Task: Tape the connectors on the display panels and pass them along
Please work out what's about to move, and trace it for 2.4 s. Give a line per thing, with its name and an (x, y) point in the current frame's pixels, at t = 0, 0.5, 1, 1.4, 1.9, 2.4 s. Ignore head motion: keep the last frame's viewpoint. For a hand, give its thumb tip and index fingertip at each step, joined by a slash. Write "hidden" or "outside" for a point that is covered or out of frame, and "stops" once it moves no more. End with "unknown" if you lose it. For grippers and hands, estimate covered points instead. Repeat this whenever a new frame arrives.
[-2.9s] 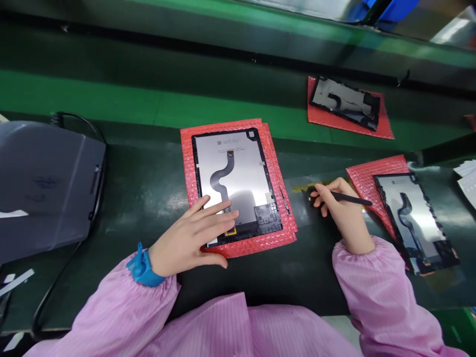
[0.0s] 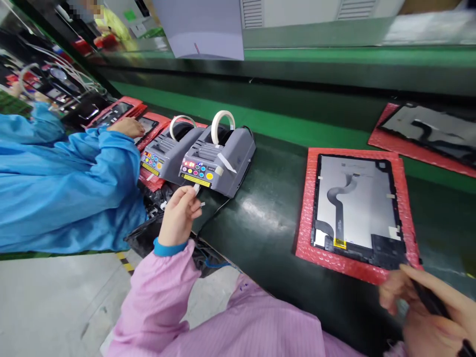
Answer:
black tweezers: (430, 298) (406, 318) (427, 325) (445, 332) (374, 190) (364, 184)
small white-backed tape piece: (196, 188) (330, 253) (352, 271) (354, 277) (334, 191) (330, 186)
left hand: (203, 191)/(194, 198) (332, 252)/(316, 259) (347, 289)/(339, 294) (352, 284)/(357, 286) (312, 217)/(326, 222) (318, 219)/(337, 223)
right hand: (434, 316)/(391, 278) (365, 281)/(358, 287) (390, 253)/(377, 269) (365, 284)/(403, 312) (334, 192)/(364, 187) (327, 184)/(359, 182)

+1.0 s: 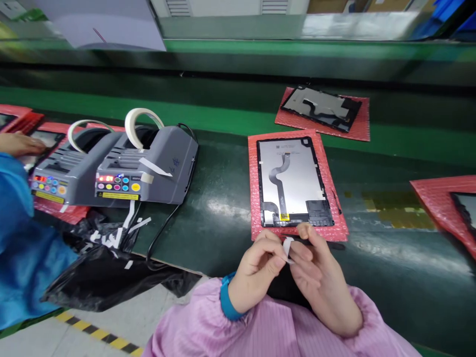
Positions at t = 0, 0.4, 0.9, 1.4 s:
black tweezers: (336, 270) (347, 270) (296, 168) (291, 165)
small white-backed tape piece: (287, 246) (288, 250) (268, 177) (267, 173)
left hand: (284, 264)/(283, 270) (289, 257)/(295, 257) (252, 206)/(265, 207) (264, 206)/(280, 204)
right hand: (310, 220)/(307, 236) (296, 253)/(324, 265) (266, 178)/(291, 168) (264, 172)/(288, 164)

